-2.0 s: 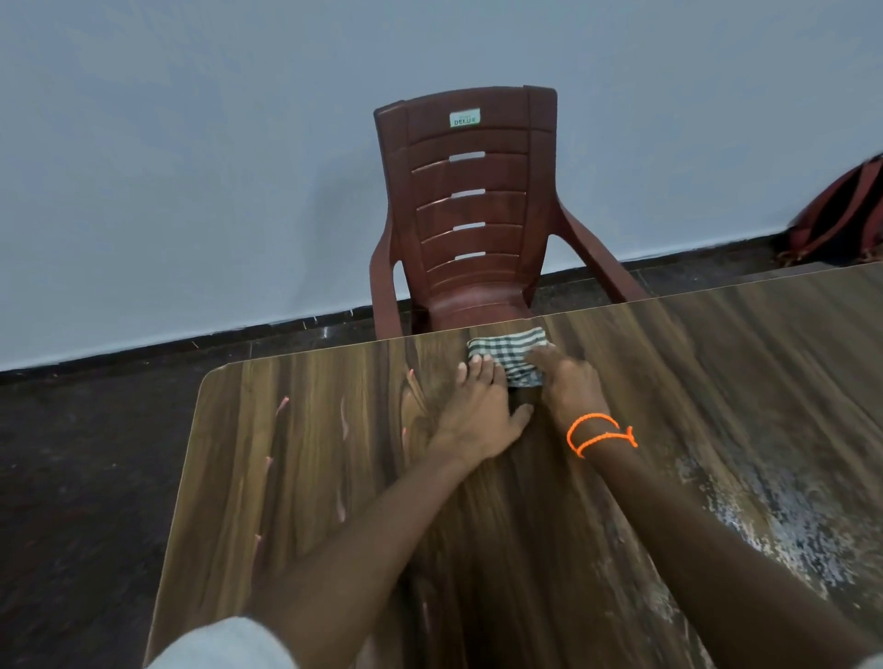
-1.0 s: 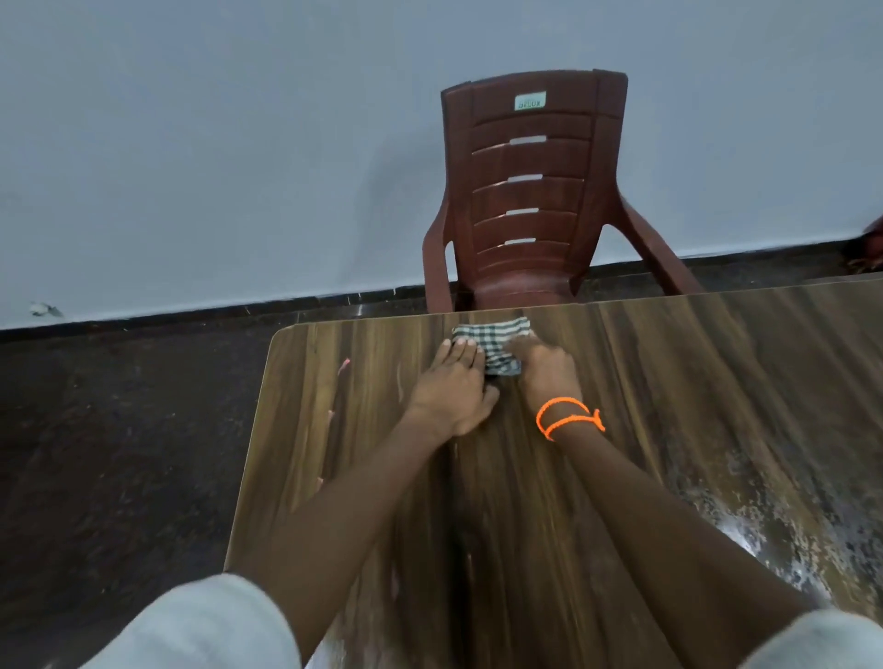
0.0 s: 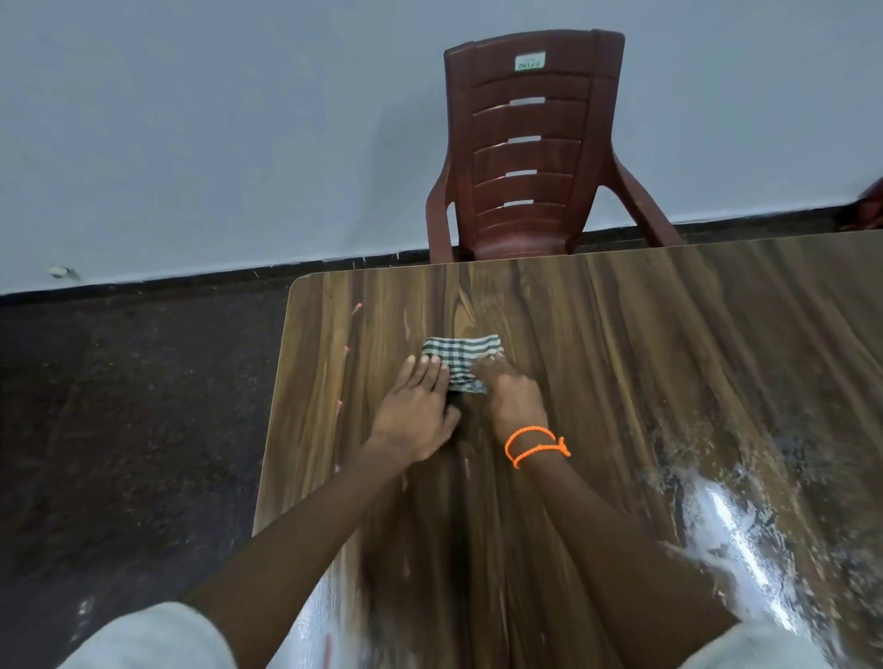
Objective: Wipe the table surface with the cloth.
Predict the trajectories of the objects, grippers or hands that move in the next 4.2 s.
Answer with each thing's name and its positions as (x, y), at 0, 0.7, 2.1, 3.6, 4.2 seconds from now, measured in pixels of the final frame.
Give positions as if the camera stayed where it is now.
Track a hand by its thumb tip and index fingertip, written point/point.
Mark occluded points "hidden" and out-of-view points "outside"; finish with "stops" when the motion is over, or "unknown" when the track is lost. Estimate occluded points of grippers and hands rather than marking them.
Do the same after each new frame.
green and white checkered cloth: (462, 361) (468, 421) (524, 582) outside outside
left hand: (454, 406)/(438, 366) (444, 475)/(447, 419) (498, 667)/(500, 587) outside outside
right hand: (493, 389)/(469, 370) (505, 453)/(478, 428) (571, 626)/(539, 585) outside outside

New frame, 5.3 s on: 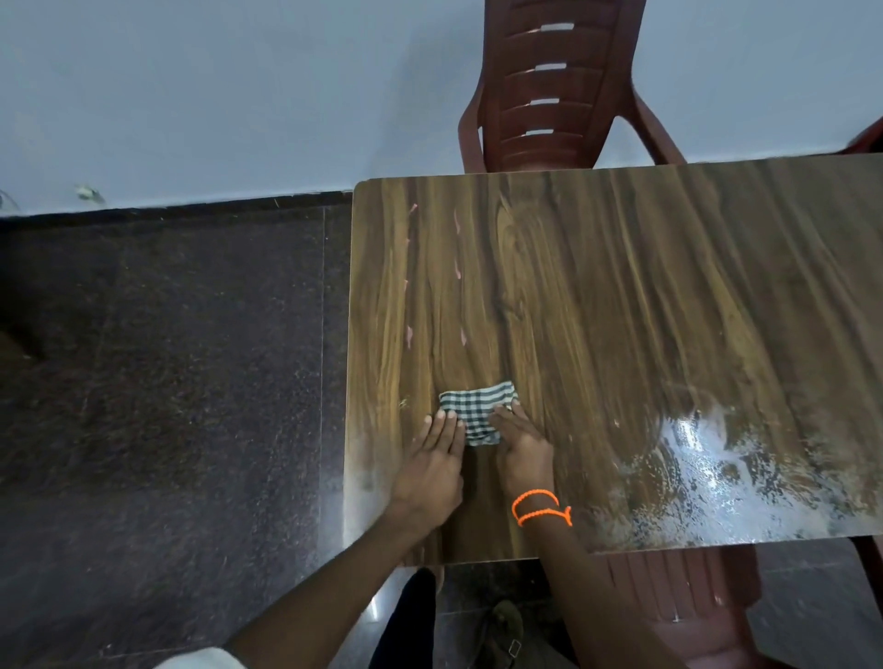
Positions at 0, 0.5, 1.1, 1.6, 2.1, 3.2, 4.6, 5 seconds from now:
green and white checkered cloth: (477, 412) (507, 409) (483, 391) (461, 325) (497, 296) (458, 253) (504, 180) (454, 187)
left hand: (454, 474)/(455, 421) (492, 469)/(486, 419) (466, 450)/(466, 403) (442, 369)/(442, 334) (489, 335)/(479, 291) (448, 279)/(439, 256) (495, 205)/(487, 179) (451, 215)/(436, 194)
right hand: (507, 447)/(488, 422) (544, 441)/(523, 414) (522, 414)/(497, 397) (493, 352)/(474, 330) (523, 327)/(509, 302) (489, 281)/(467, 260) (527, 199)/(513, 185) (476, 209)/(464, 196)

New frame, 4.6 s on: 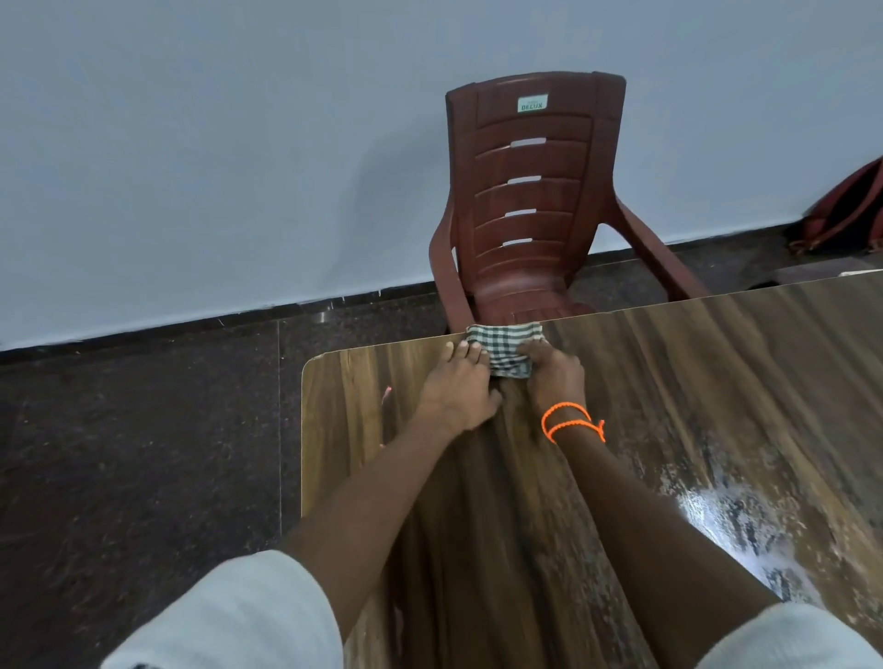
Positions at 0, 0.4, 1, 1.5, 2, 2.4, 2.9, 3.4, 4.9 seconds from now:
green and white checkered cloth: (505, 348) (440, 365) (422, 356) (434, 390) (372, 381) (421, 426) (391, 513) (394, 542) outside
left hand: (499, 388)/(482, 346) (442, 412)/(416, 372) (411, 385)/(392, 355) (433, 426)/(405, 387) (359, 411)/(343, 387) (427, 468)/(398, 419) (387, 586)/(367, 509) (374, 625)/(363, 538) outside
right hand: (537, 370)/(516, 351) (473, 391)/(454, 374) (453, 386)/(430, 365) (469, 422)/(448, 398) (401, 405)/(381, 394) (459, 461)/(435, 432) (434, 550)/(405, 526) (441, 587)/(409, 559) outside

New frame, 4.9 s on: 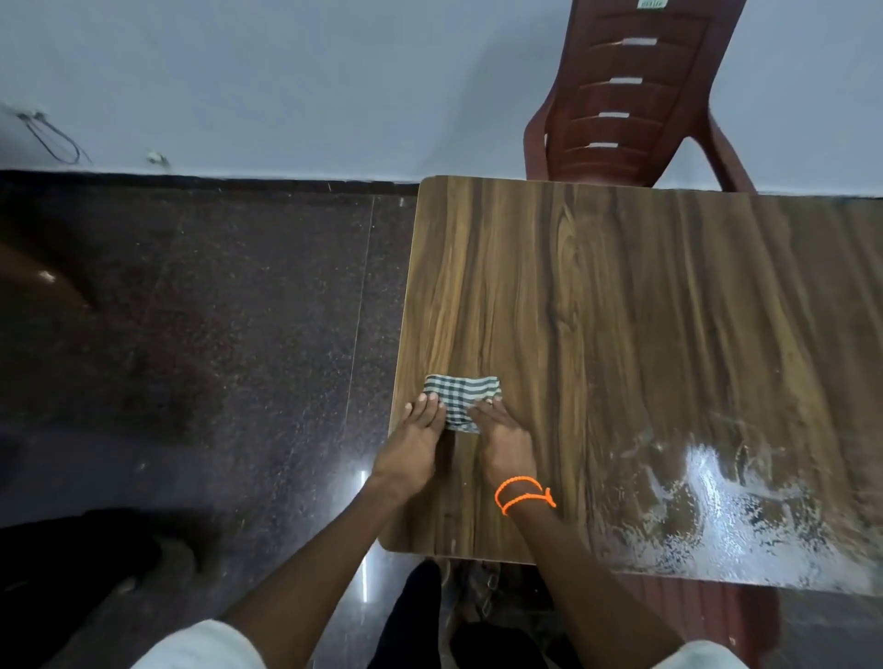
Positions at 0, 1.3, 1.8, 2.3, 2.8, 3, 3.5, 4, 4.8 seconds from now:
green and white checkered cloth: (461, 401) (474, 490) (454, 532) (403, 514) (437, 451) (406, 443) (433, 409) (427, 438) (440, 391)
left hand: (423, 439)/(439, 393) (446, 550)/(446, 486) (429, 615)/(427, 558) (378, 579)/(373, 533) (409, 506)/(413, 453) (370, 500)/(375, 455) (394, 452)/(409, 423) (384, 487)/(399, 456) (381, 441)/(412, 411)
right hand: (490, 438)/(469, 415) (509, 541)/(483, 506) (498, 588)/(471, 548) (429, 561)/(411, 543) (470, 486)/(450, 461) (432, 481)/(414, 464) (457, 445)/(445, 416) (450, 480)/(435, 451) (451, 428)/(447, 403)

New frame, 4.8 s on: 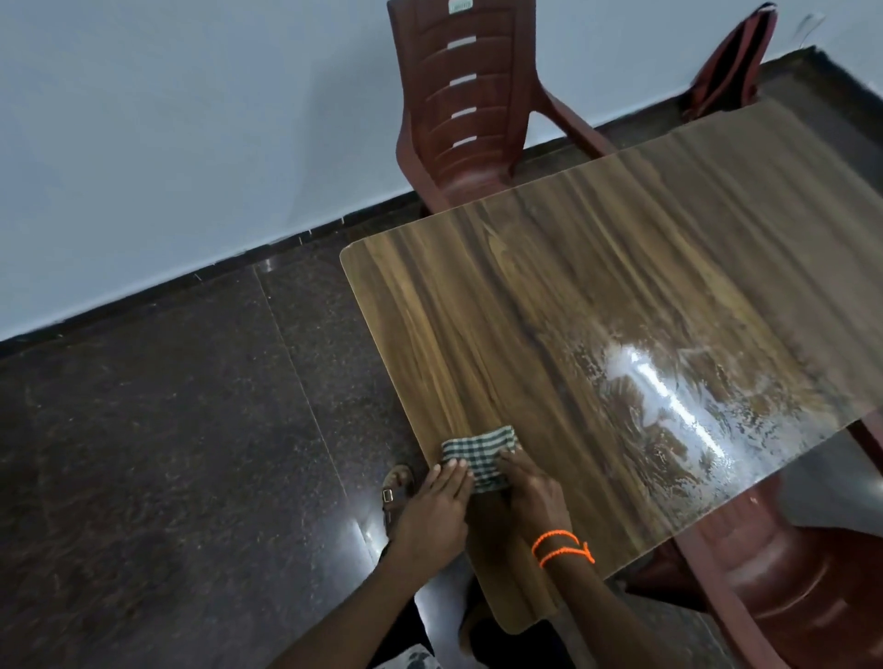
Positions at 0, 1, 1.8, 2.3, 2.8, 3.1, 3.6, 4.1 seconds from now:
green and white checkered cloth: (480, 458) (434, 368) (405, 331) (420, 319) (392, 314) (403, 278) (387, 283) (368, 239)
left hand: (457, 540)/(462, 490) (426, 418)/(418, 386) (399, 372)/(390, 342) (416, 354)/(409, 327) (392, 353)/(382, 325) (400, 310)/(394, 287) (383, 316)/(378, 293) (360, 264)/(357, 245)
right hand: (513, 490)/(494, 467) (465, 393)/(447, 377) (436, 352)/(418, 339) (454, 334)/(435, 322) (425, 327)/(407, 319) (431, 288)/(416, 281) (420, 298)/(404, 288) (398, 250)/(380, 235)

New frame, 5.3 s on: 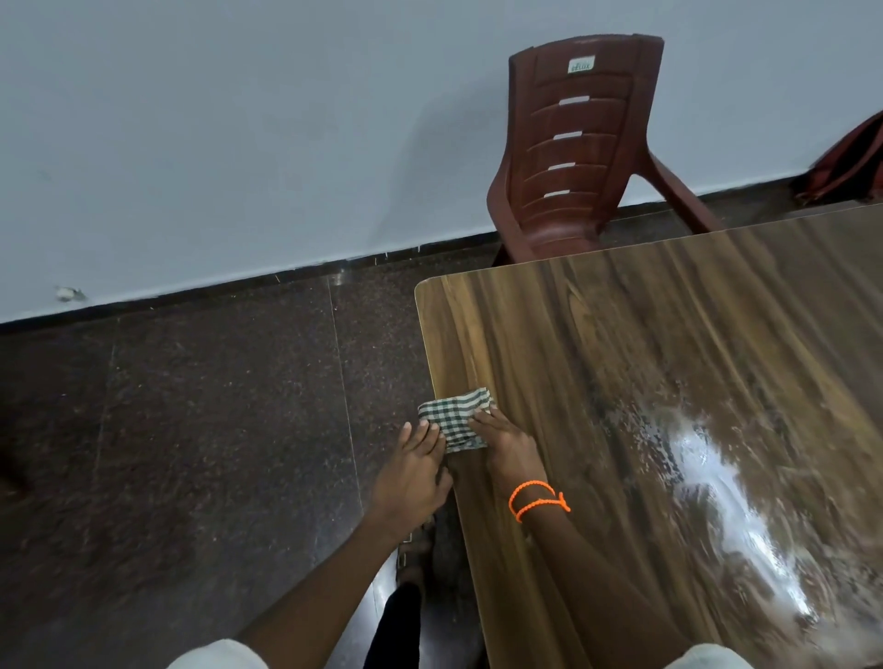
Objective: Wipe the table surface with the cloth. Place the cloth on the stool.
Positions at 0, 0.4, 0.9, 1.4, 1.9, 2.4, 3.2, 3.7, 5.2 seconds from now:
green and white checkered cloth: (457, 419) (478, 521) (508, 644) outside outside outside outside outside outside
left hand: (448, 467)/(439, 434) (470, 585)/(460, 536) outside/(486, 657) outside outside outside outside outside outside
right hand: (492, 446)/(470, 423) (526, 552)/(493, 524) outside/(523, 651) outside outside outside outside unknown

